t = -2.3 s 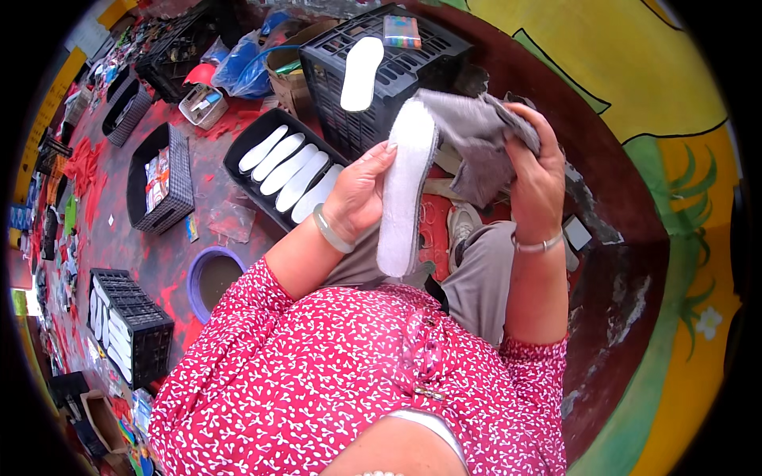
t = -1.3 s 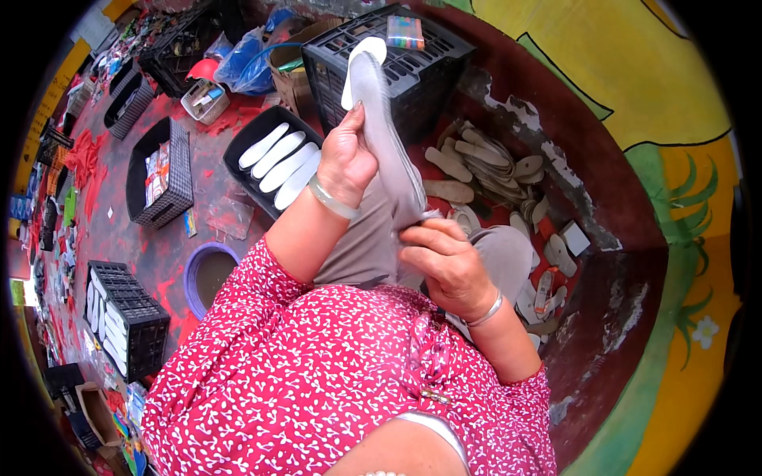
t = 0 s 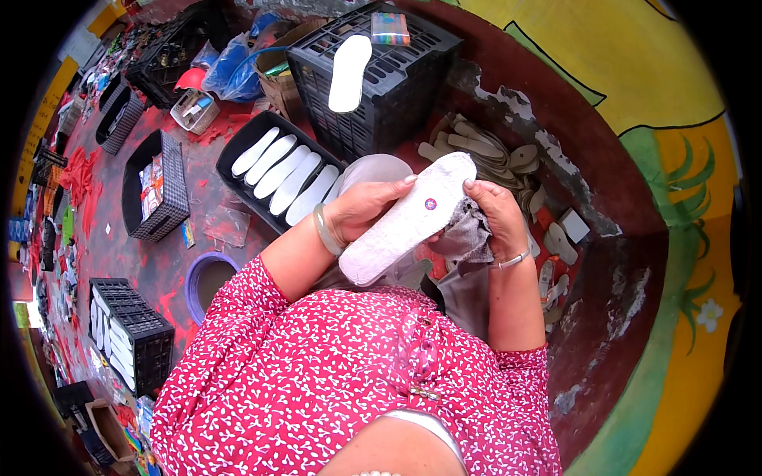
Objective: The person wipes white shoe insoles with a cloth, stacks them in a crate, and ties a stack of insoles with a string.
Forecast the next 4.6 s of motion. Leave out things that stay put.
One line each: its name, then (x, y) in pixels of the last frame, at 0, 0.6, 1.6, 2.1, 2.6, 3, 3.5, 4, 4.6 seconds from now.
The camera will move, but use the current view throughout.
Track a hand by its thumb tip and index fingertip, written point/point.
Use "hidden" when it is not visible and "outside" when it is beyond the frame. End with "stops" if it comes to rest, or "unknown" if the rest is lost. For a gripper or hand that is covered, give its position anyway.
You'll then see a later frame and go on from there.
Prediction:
white insole with purple sticker: (408, 219) (407, 216) (455, 210) (455, 213) (444, 218) (427, 188) (413, 160) (382, 122) (387, 117)
grey cloth: (464, 233) (455, 247) (490, 236) (491, 238) (486, 237) (500, 166) (433, 201) (433, 196) (396, 209)
left hand: (409, 172)/(439, 198) (405, 177)/(430, 189) (406, 195)/(438, 201) (424, 220)/(450, 204) (434, 211)/(451, 217) (420, 184)/(439, 183) (405, 159)/(427, 158) (372, 127)/(390, 118) (376, 121)/(392, 111)
right hand: (467, 183)/(456, 189) (455, 198)/(443, 179) (531, 188)/(507, 156) (525, 188)/(501, 158) (515, 182)/(489, 167) (516, 159)/(528, 138) (431, 228)/(426, 192) (405, 250)/(396, 218) (405, 225)/(397, 200)

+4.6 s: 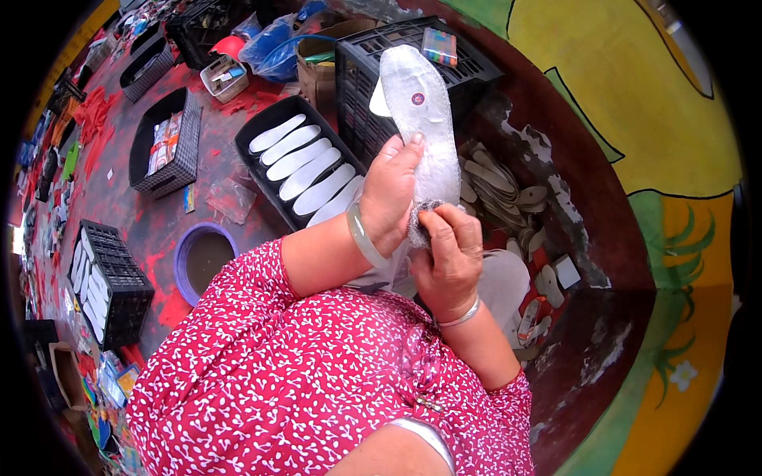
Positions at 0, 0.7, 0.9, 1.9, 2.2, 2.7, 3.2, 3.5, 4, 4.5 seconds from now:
white insole with purple sticker: (429, 133) (217, 134) (241, 165) (297, 166) (295, 186) (320, 177) (326, 197) (335, 203) (336, 199) (350, 190)
grey cloth: (421, 223) (449, 254) (453, 258) (459, 264) (455, 264) (451, 265) (450, 265) (450, 265) (451, 264) (448, 255)
left hand: (418, 135)/(434, 129) (227, 136)/(233, 132) (249, 169)/(253, 167) (291, 177)/(298, 170) (306, 190)/(313, 188) (322, 200)/(330, 194) (330, 206)/(330, 200) (336, 212)/(338, 206) (335, 207)/(338, 206) (330, 243)/(342, 219)
right hand: (425, 239)/(425, 214) (468, 243)/(468, 229) (471, 242)/(472, 227) (468, 248)/(468, 235) (464, 248)/(465, 234) (462, 249)/(460, 236) (458, 248)/(457, 235) (457, 249)/(457, 235) (457, 248)/(457, 235) (453, 243)/(451, 231)

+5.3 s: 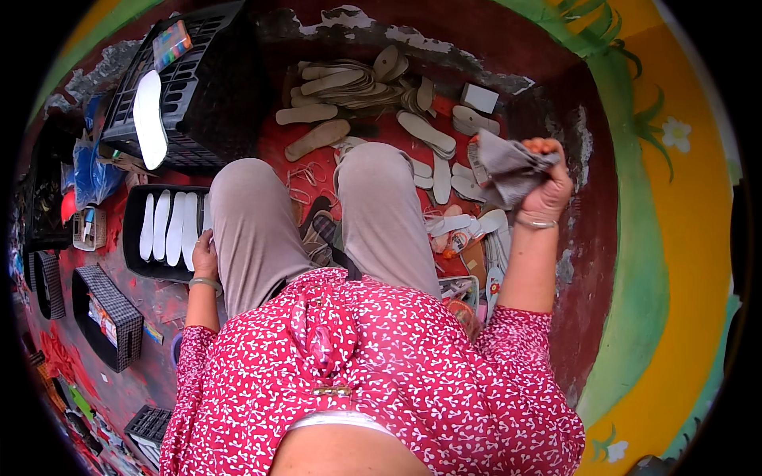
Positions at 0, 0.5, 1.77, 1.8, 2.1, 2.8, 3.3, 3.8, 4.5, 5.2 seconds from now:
plain white insole: (149, 119) (149, 119) (287, 173) (284, 175) (266, 175) (245, 203) (265, 230) (261, 207) (261, 185) (258, 201)
grey cloth: (510, 168) (477, 187) (306, 213) (303, 215) (282, 242) (283, 170) (207, 173) (264, 108) (261, 134) (211, 136)
left hand: (212, 240)/(211, 230) (134, 175)/(161, 168) (261, 185)/(260, 160) (255, 179)/(252, 153) (248, 171)/(251, 137) (180, 177)/(213, 147) (205, 181)/(231, 152) (225, 181)/(255, 154) (260, 201)/(246, 156) (215, 180)/(229, 155)
right hand: (545, 161)/(546, 148) (500, 172)/(500, 163) (265, 178)/(264, 145) (262, 182)/(262, 150) (247, 225)/(248, 161) (278, 143)/(275, 131) (222, 199)/(204, 160) (283, 84)/(280, 66) (261, 103)/(256, 101) (230, 160)/(210, 123)

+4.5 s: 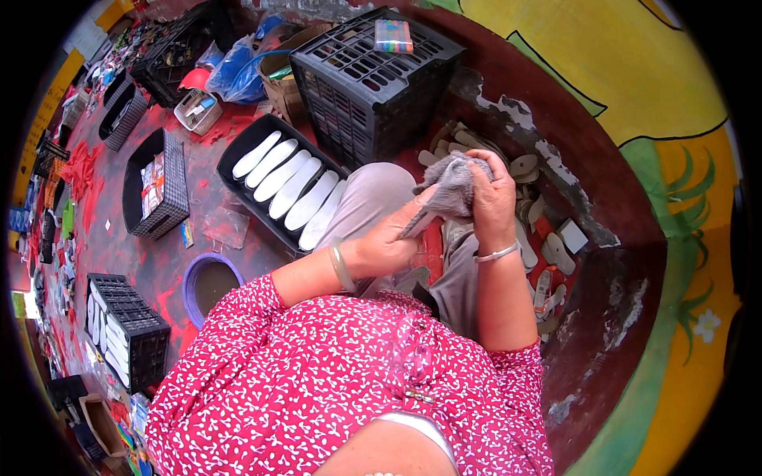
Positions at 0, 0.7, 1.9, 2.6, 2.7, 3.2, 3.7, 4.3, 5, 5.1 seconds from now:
plain white insole: (419, 219) (392, 222) (349, 141) (393, 148) (389, 150) (404, 151) (424, 199) (424, 215) (387, 136) (382, 135)
grey cloth: (452, 186) (422, 156) (406, 231) (401, 244) (404, 251) (407, 192) (504, 193) (459, 162) (406, 204) (406, 204)
left hand: (431, 238)/(446, 199) (395, 189)/(408, 175) (313, 111)/(325, 102) (362, 121)/(377, 116) (357, 124)/(369, 118) (390, 146)/(408, 143) (422, 173)/(434, 168) (421, 180)/(431, 174) (362, 114)/(371, 110) (357, 113)/(366, 108)
right hand: (470, 164)/(465, 158) (421, 186)/(430, 147) (416, 240)/(409, 213) (422, 210)/(414, 203) (419, 219)/(411, 208) (415, 244)/(406, 217) (540, 178)/(538, 155) (464, 172)/(477, 142) (408, 234)/(396, 198) (410, 237)/(398, 202)

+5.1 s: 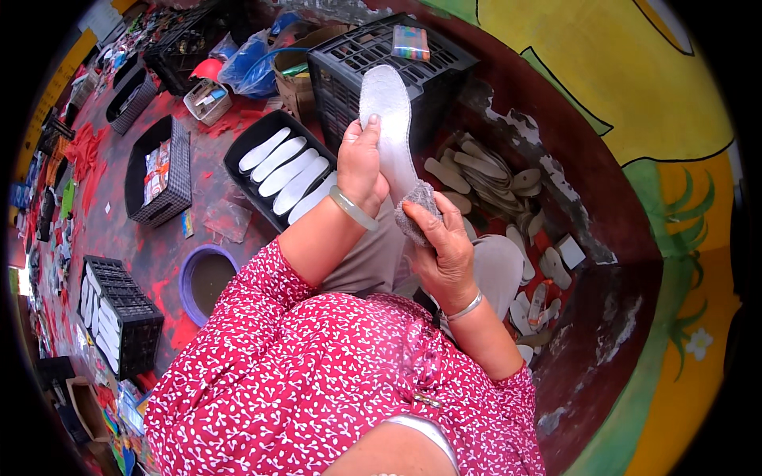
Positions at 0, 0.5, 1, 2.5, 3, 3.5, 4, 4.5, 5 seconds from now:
plain white insole: (392, 140) (390, 145) (397, 166) (435, 211) (427, 227) (459, 197) (462, 207) (448, 240) (462, 206)
grey cloth: (417, 208) (419, 214) (457, 201) (473, 232) (485, 245) (516, 246) (523, 255) (507, 255) (491, 197)
left hand: (373, 115)/(382, 111) (368, 110)/(384, 115) (393, 132)/(406, 130) (436, 199)/(445, 183) (436, 216)/(448, 206) (406, 181)/(416, 172) (395, 200)/(409, 182) (442, 279)/(476, 248) (460, 243)/(465, 194)
right hand: (417, 241)/(410, 205) (415, 242)/(407, 213) (456, 224)/(458, 193) (488, 194)/(492, 168) (494, 203)/(492, 190) (535, 209)/(533, 199) (540, 220)/(537, 203) (520, 225)/(516, 207) (490, 199)/(504, 182)

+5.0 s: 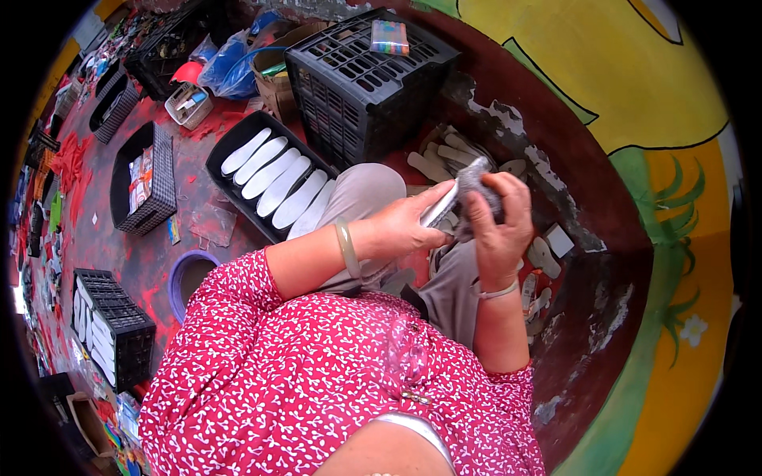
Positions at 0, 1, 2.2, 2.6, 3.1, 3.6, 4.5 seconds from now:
plain white insole: (445, 202) (410, 193) (327, 117) (224, 167) (292, 176) (298, 196) (305, 195)
grey cloth: (475, 193) (512, 184) (416, 210) (447, 226) (445, 224) (433, 225) (424, 229)
left hand: (445, 240)/(449, 189) (412, 173)/(437, 171) (306, 94)/(335, 82) (215, 155)/(219, 150) (283, 177)/(291, 174) (300, 223)/(298, 220) (301, 224)/(300, 221)
right hand: (473, 195)/(488, 177) (525, 170)/(529, 153) (429, 225)/(420, 209) (454, 217)/(453, 203) (451, 218)/(449, 203) (439, 219)/(436, 206) (432, 220)/(428, 208)

